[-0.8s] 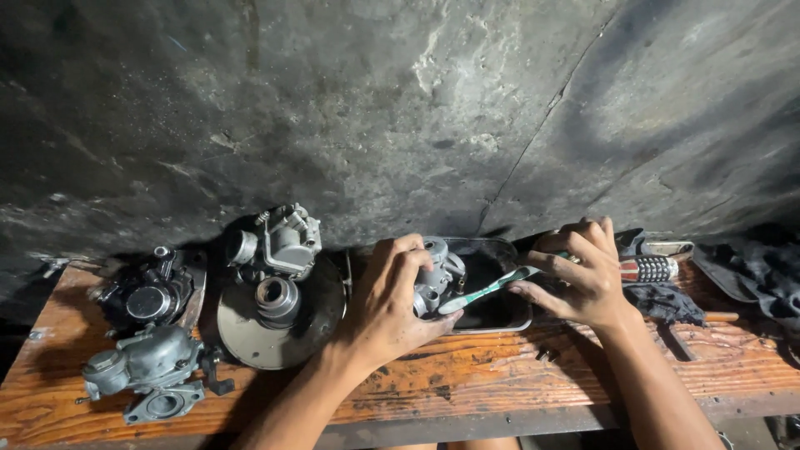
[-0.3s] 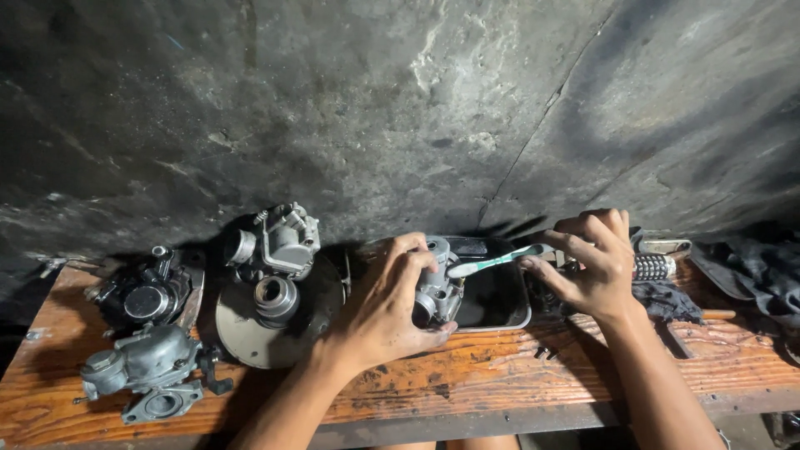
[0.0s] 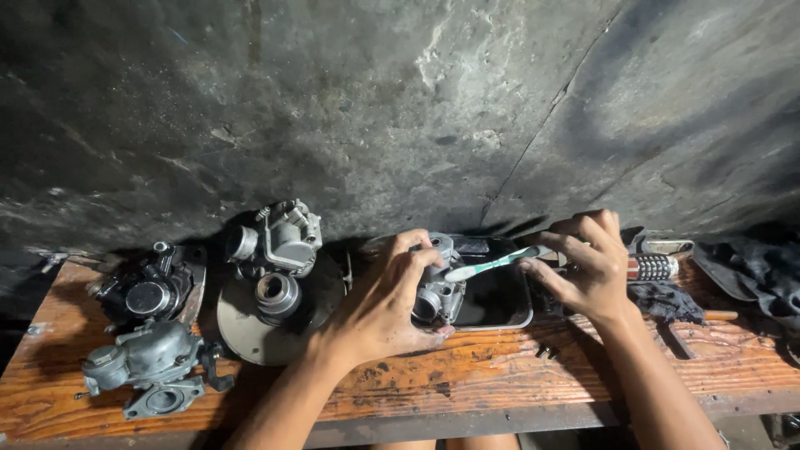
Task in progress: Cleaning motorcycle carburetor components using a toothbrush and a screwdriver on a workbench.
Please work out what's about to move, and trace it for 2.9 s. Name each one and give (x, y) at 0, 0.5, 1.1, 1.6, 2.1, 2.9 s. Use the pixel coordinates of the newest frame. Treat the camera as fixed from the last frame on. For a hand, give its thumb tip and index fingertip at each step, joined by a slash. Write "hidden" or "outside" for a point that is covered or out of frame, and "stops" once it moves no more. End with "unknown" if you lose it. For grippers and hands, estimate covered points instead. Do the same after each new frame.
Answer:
left hand: (440, 330)/(440, 267) (438, 322)/(437, 253) (434, 320)/(431, 271) (434, 319)/(427, 262) (431, 320)/(424, 263) (438, 319)/(421, 258)
right hand: (528, 257)/(541, 242) (524, 253)/(538, 239) (532, 255)/(546, 237) (527, 261)/(542, 250) (515, 269)/(526, 254) (523, 273)/(553, 256)

